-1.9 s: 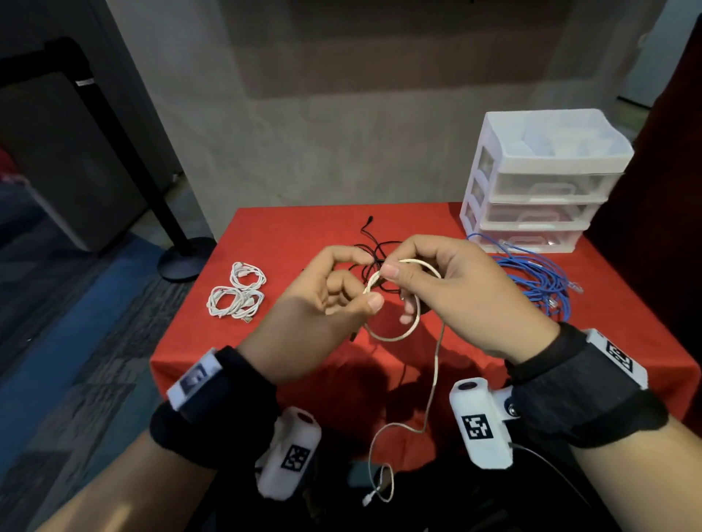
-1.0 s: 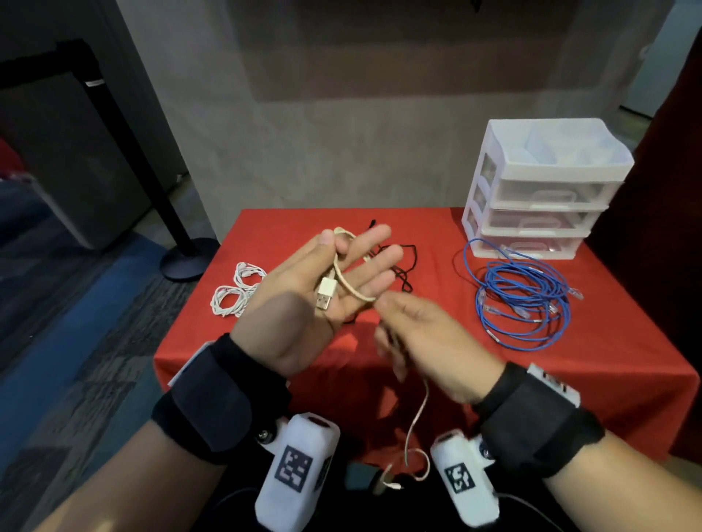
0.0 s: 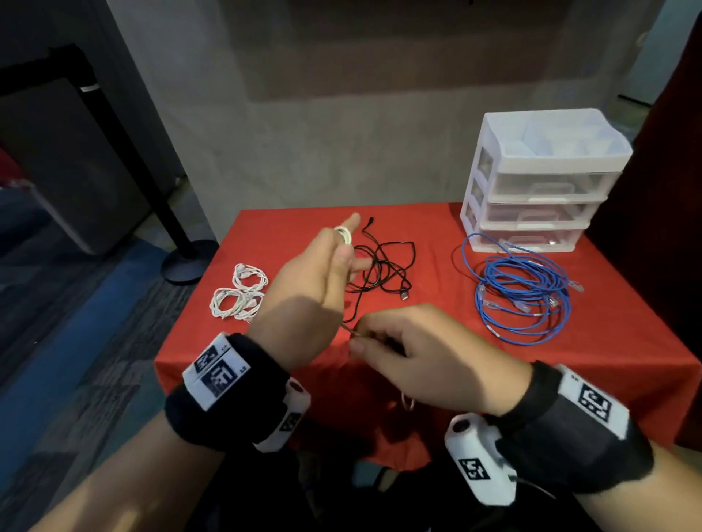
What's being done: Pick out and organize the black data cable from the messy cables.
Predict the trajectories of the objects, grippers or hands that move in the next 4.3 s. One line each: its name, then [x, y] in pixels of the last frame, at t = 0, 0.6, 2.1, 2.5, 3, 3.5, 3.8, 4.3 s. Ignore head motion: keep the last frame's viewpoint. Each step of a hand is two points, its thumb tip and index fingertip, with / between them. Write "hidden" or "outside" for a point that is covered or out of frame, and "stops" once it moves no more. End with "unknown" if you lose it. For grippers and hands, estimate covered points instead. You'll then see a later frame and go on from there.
cream-white USB cable: [343, 243] [325, 249] [377, 296] [383, 297] [376, 320] [361, 314] [392, 330] [384, 309]
left hand: [351, 246]/[363, 265] [294, 206]/[305, 228] [347, 263]/[358, 281] [357, 263]/[372, 281] [360, 282]/[377, 309] [342, 267]/[353, 295] [376, 283]/[391, 314] [368, 270]/[377, 297]
right hand: [353, 342]/[370, 358] [388, 309]/[381, 325] [375, 316]/[378, 267] [392, 302]/[383, 285] [409, 261]/[405, 248] [400, 309]/[392, 300] [409, 275]/[400, 277] [394, 299]/[385, 294]

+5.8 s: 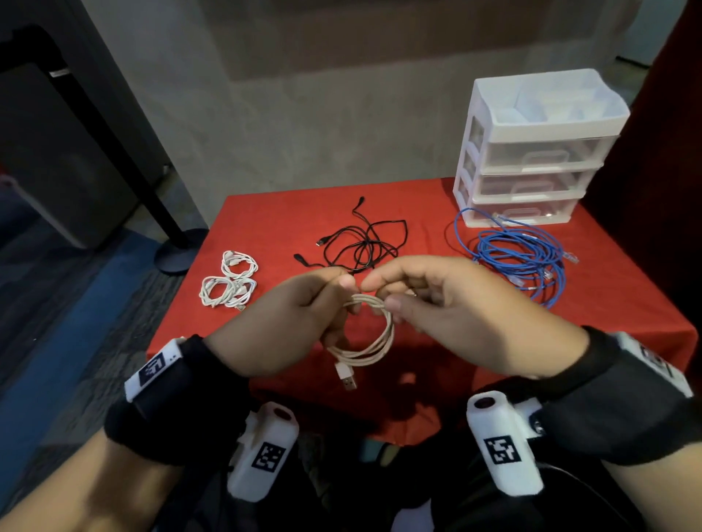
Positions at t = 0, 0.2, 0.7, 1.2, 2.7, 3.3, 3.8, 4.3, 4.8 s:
cream-white USB cable: [363, 329] [356, 333] [358, 309] [364, 310] [224, 257] [240, 260] stops
long black data cable: [362, 246] [362, 246] [362, 246] [362, 246] [362, 246] [343, 255] [360, 263] [323, 196] [350, 231]
left hand: [349, 276]/[338, 320] [373, 285]/[362, 318] [358, 274]/[356, 299] [353, 267]/[368, 297] [217, 267]/[214, 264] [286, 273]/[294, 276] [352, 289]/[356, 285] [227, 145]/[231, 147] [363, 214]/[365, 204]
right hand: [384, 303]/[365, 289] [385, 297]/[386, 284] [378, 303]/[393, 307] [384, 278]/[371, 290] [367, 305]/[367, 282] [366, 310]/[356, 299] [367, 330]/[366, 322] [394, 291]/[395, 284] [405, 192]/[393, 191]

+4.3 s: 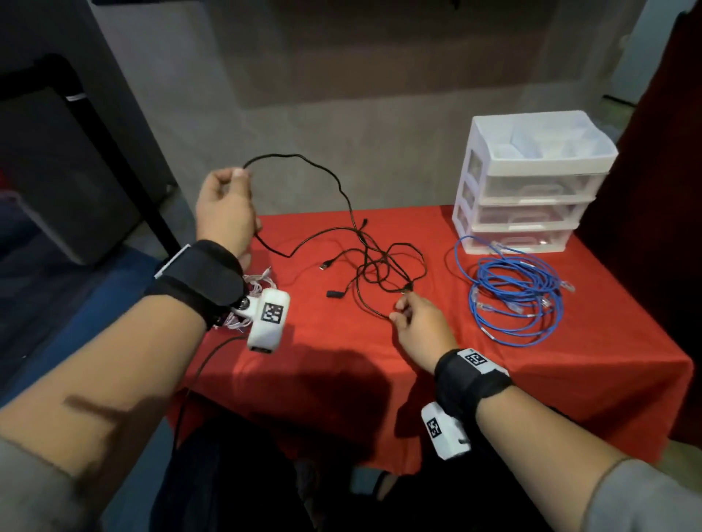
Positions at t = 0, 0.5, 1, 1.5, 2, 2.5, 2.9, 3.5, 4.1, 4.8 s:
long black data cable: [340, 230] [372, 269] [405, 235] [393, 294] [382, 280] [401, 321] [414, 331] [396, 261] [395, 227] [340, 309]
left hand: [241, 174]/[245, 176] [370, 242]/[372, 233] [282, 237]/[296, 252] [301, 249]/[314, 253] [327, 257]/[334, 261] [356, 343]/[358, 349] [373, 385]/[380, 393] [293, 167]/[294, 166] [364, 252]/[373, 273] [361, 258]/[361, 292]
right hand: [396, 316]/[397, 309] [411, 223]/[399, 222] [543, 148]/[520, 152] [483, 243]/[472, 210] [396, 283]/[395, 304] [408, 301]/[409, 310] [410, 283]/[402, 275] [534, 53]/[531, 44] [436, 197]/[423, 196] [376, 293]/[384, 297]

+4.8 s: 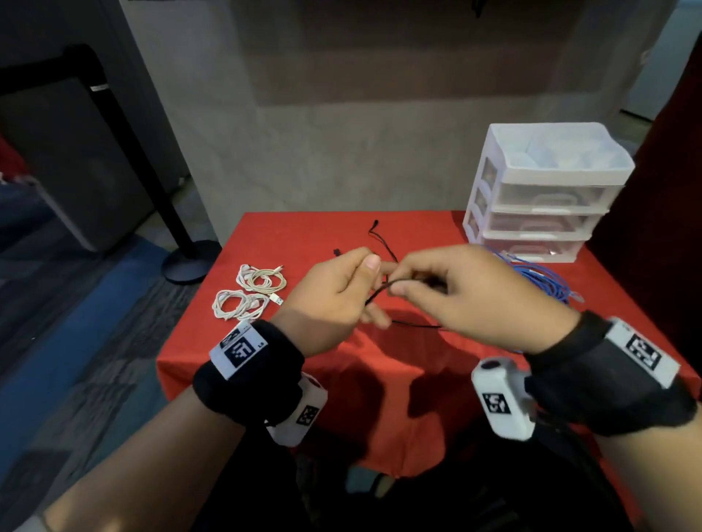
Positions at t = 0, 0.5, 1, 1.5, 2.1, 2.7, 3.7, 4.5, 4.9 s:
long black data cable: [384, 291] [390, 293] [394, 291] [381, 299] [378, 287] [384, 289] [368, 289] [377, 295] [356, 287]
left hand: [376, 257]/[374, 290] [388, 270]/[409, 279] [378, 266]/[378, 280] [360, 281]/[343, 308] [360, 270]/[363, 282] [363, 273]/[380, 286] [358, 254]/[361, 277] [367, 262]/[370, 285] [351, 233]/[363, 247]
right hand: [390, 292]/[398, 296] [411, 247]/[399, 255] [406, 245]/[398, 264] [375, 281]/[369, 285] [399, 263]/[382, 263] [402, 259]/[386, 273] [428, 235]/[414, 245] [409, 257]/[430, 280] [368, 330]/[375, 354]

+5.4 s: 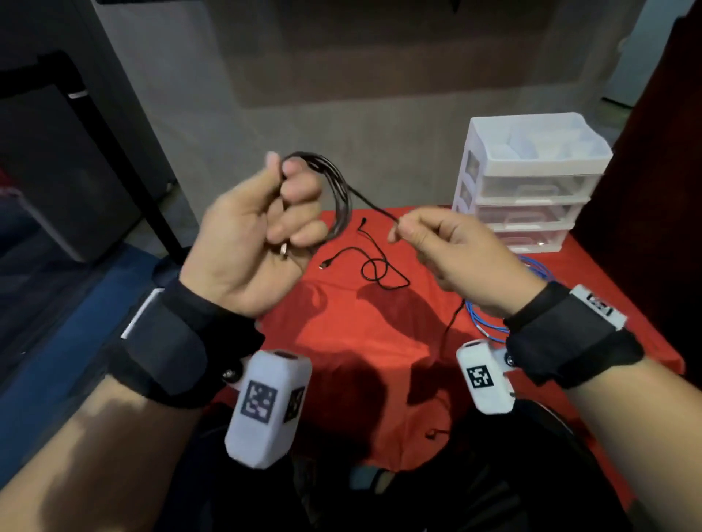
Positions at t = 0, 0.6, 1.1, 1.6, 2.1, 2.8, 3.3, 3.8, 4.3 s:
long black data cable: [322, 197] [374, 283] [317, 245] [372, 290] [312, 259] [358, 280] [366, 290] [364, 291] [321, 267]
left hand: [289, 155]/[296, 173] [371, 260]/[383, 287] [298, 204]/[319, 225] [365, 255]/[371, 284] [284, 223]/[296, 241] [335, 238]/[345, 266] [342, 260]/[356, 286] [335, 260]/[351, 286] [290, 239]/[309, 261]
right hand: [403, 224]/[394, 244] [385, 261]/[404, 261] [355, 322]/[353, 339] [390, 254]/[381, 263] [390, 296]/[384, 309] [409, 226]/[396, 233] [375, 259]/[362, 263] [367, 295]/[362, 271] [398, 286]/[408, 294]

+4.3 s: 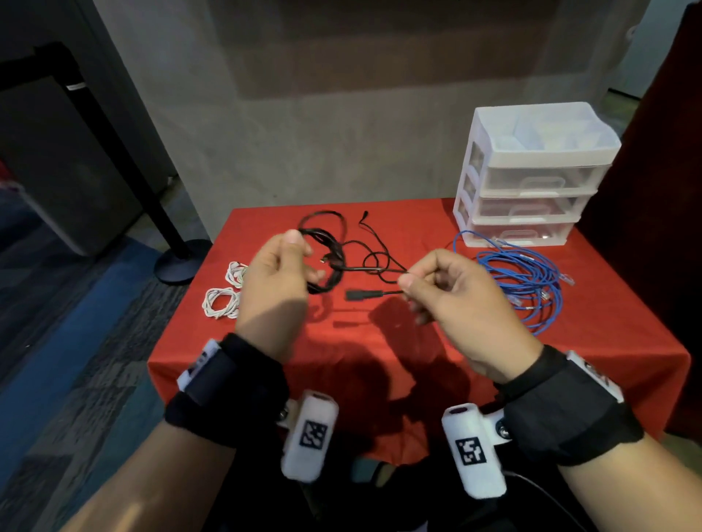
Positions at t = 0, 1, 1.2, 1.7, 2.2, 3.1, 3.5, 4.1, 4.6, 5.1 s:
long black data cable: [322, 260] [337, 254] [341, 265] [352, 277] [344, 288] [354, 323] [361, 301] [348, 296] [366, 303] [339, 295]
left hand: [290, 232]/[310, 254] [309, 229]/[327, 239] [314, 247]/[334, 256] [324, 249]/[348, 257] [323, 252]/[339, 271] [342, 278]/[347, 324] [351, 269]/[366, 288] [324, 255]/[341, 286] [347, 262]/[360, 293] [318, 252]/[332, 281]
right hand: [400, 280]/[410, 288] [395, 261]/[405, 258] [385, 258]/[400, 257] [352, 303]/[361, 301] [393, 269]/[383, 261] [438, 214]/[449, 213] [346, 297]/[369, 289] [369, 293]/[375, 292] [371, 270]/[368, 277] [368, 313]/[365, 303]

